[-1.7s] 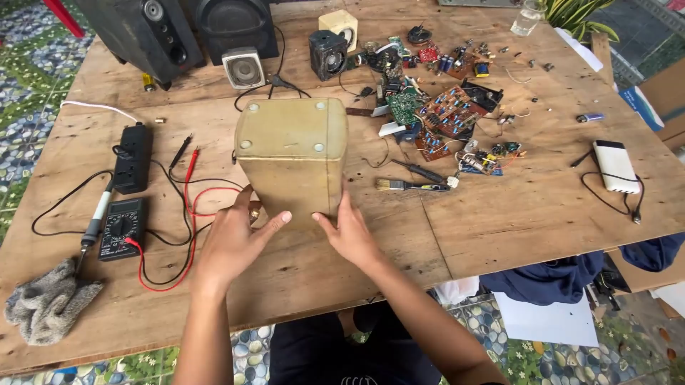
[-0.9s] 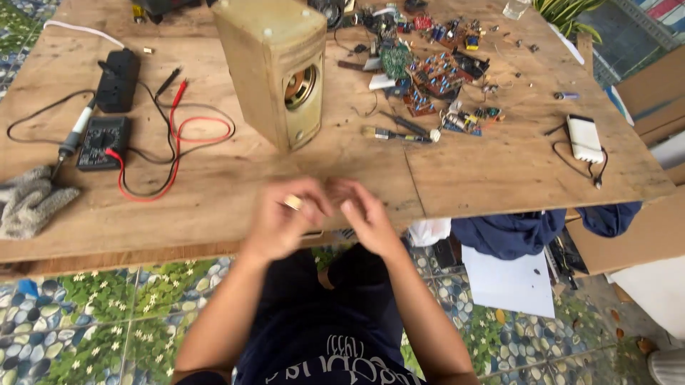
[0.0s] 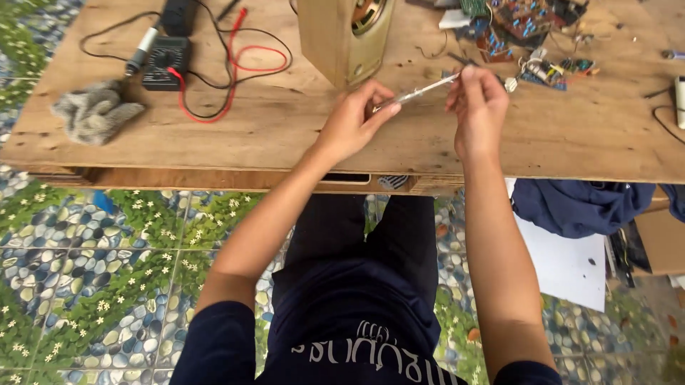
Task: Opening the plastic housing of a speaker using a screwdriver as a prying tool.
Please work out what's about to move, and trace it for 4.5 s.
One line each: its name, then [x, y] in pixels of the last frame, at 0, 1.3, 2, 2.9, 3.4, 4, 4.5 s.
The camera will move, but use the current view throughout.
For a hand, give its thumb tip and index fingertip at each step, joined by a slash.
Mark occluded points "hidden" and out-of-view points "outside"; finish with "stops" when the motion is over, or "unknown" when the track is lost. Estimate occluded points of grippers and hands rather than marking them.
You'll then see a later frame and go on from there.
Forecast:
clear-handled tester screwdriver: [412, 94] [419, 61] [404, 58] [409, 58] [413, 58] [407, 57] [408, 50]
left hand: [398, 108]/[394, 103] [407, 75]/[399, 77] [395, 64]/[387, 73] [395, 64]/[390, 73] [399, 75]/[390, 82] [399, 71]/[388, 76] [392, 66]/[392, 76]
right hand: [467, 69]/[460, 81] [450, 28]/[439, 41] [464, 26]/[452, 32] [432, 41]/[426, 41] [439, 32]/[435, 37] outside [441, 0]/[432, 14]

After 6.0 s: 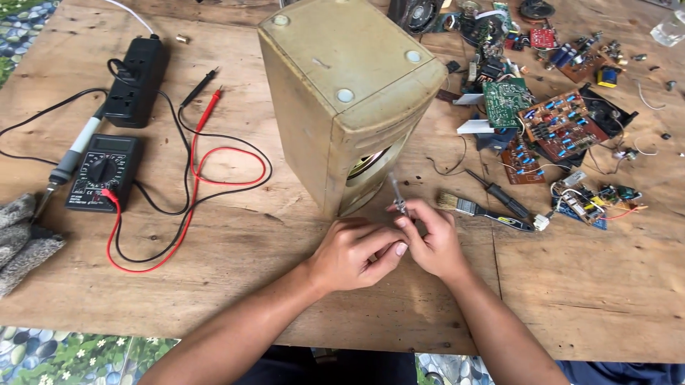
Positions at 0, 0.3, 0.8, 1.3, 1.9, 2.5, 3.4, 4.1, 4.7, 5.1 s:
large beige plastic speaker: [345, 102] [345, 102] [345, 109] [349, 162] [354, 137] [356, 147] [346, 146] [361, 134] [366, 127] [373, 136]
clear-handled tester screwdriver: [399, 201] [437, 193] [408, 207] [409, 240] stops
left hand: [404, 239]/[412, 240] [396, 253]/[384, 224] [357, 183]/[230, 81] [381, 51]/outside [415, 28]/[401, 47] [450, 18]/[393, 82] [398, 146]/[406, 66] [378, 200]/[406, 42] [386, 204]/[406, 39] [391, 207]/[404, 47]
right hand: [396, 216]/[389, 209] [433, 199]/[422, 189] [397, 213]/[402, 187] [457, 217]/[490, 123] [392, 178]/[430, 54] [391, 183]/[434, 55] [395, 181]/[437, 56] [404, 176]/[429, 57] [395, 197]/[430, 40] [395, 206]/[422, 54]

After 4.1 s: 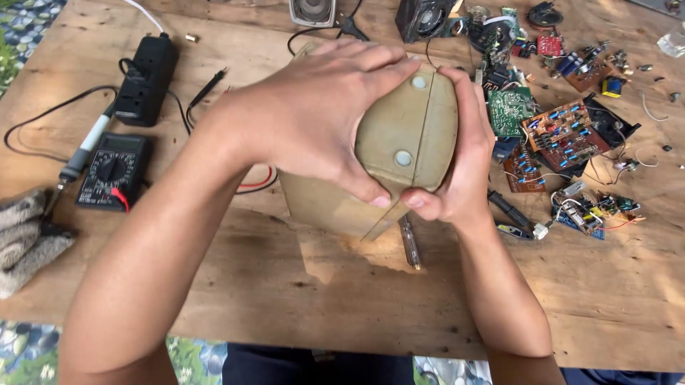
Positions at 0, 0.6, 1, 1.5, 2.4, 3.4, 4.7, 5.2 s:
large beige plastic speaker: [369, 144] [373, 136] [381, 142] [375, 147] [373, 155] [371, 139] [337, 202] [338, 243]
left hand: [384, 210]/[415, 60] [392, 214]/[416, 57] [396, 218]/[414, 64] [380, 231]/[415, 62] [358, 228]/[415, 71] [390, 219]/[412, 69] [354, 313]/[402, 125] [397, 384]/[399, 196]
right hand: [411, 193]/[438, 76] [400, 208]/[439, 59] [400, 216]/[431, 71] [400, 227]/[444, 80] [401, 212]/[445, 90] [397, 218]/[435, 67] [365, 342]/[461, 129] [382, 373]/[416, 208]

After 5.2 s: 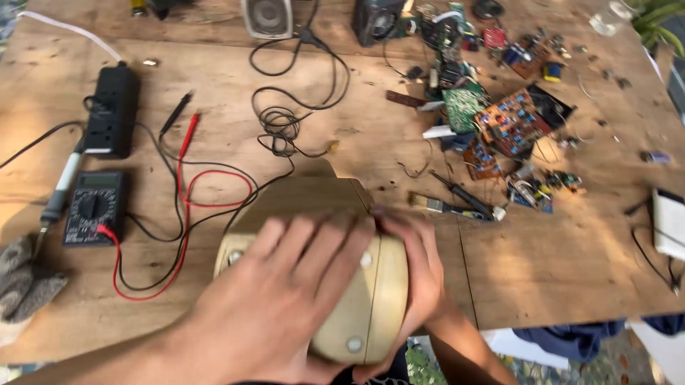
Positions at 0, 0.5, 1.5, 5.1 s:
large beige plastic speaker: [319, 262] [302, 263] [330, 213] [351, 119]
left hand: [378, 366]/[363, 220] [331, 314]/[356, 274] [347, 293]/[381, 142] [373, 125]/[372, 97]
right hand: [364, 361]/[381, 221] [377, 292]/[380, 280] [370, 287]/[410, 149] unknown

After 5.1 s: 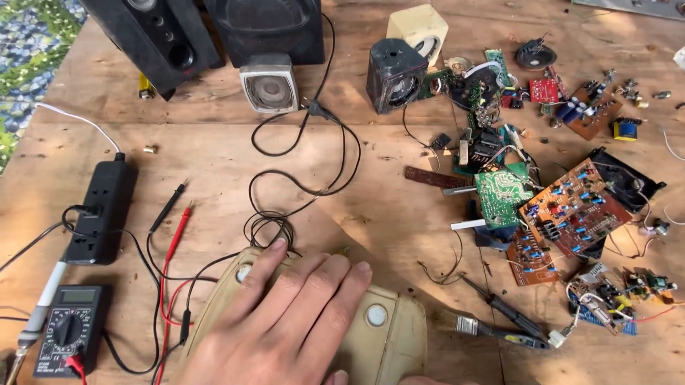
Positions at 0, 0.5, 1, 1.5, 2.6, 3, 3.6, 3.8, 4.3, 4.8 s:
large beige plastic speaker: [316, 326] [322, 320] [315, 345] outside outside [286, 369] [286, 360] [280, 370] stops
left hand: [343, 354]/[356, 267] [345, 348]/[360, 266] [343, 359]/[365, 268] outside/[349, 299] [319, 363]/[328, 295] [323, 343]/[313, 273] [315, 315]/[290, 311] [321, 334]/[295, 299] [315, 333]/[298, 325] [309, 334]/[301, 324]

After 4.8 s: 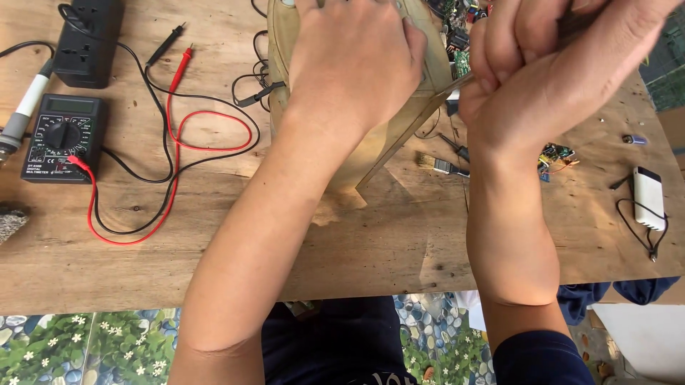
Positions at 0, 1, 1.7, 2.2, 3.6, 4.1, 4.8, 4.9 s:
large beige plastic speaker: [359, 91] [359, 88] [360, 88] [362, 86] [366, 73] [365, 96] [362, 87] [357, 74]
clear-handled tester screwdriver: [462, 81] [447, 84] [472, 82] [473, 80] [506, 53] hidden hidden hidden
left hand: [407, 22]/[381, 50] [415, 25]/[385, 30] [441, 18]/outside [434, 22]/outside [421, 39]/outside [422, 35]/[383, 2] [412, 31]/[379, 14] [409, 30]/[379, 5]
right hand: outside/[570, 50] outside/[534, 5] outside/[569, 74] outside/[575, 72] outside/[633, 15] outside outside outside

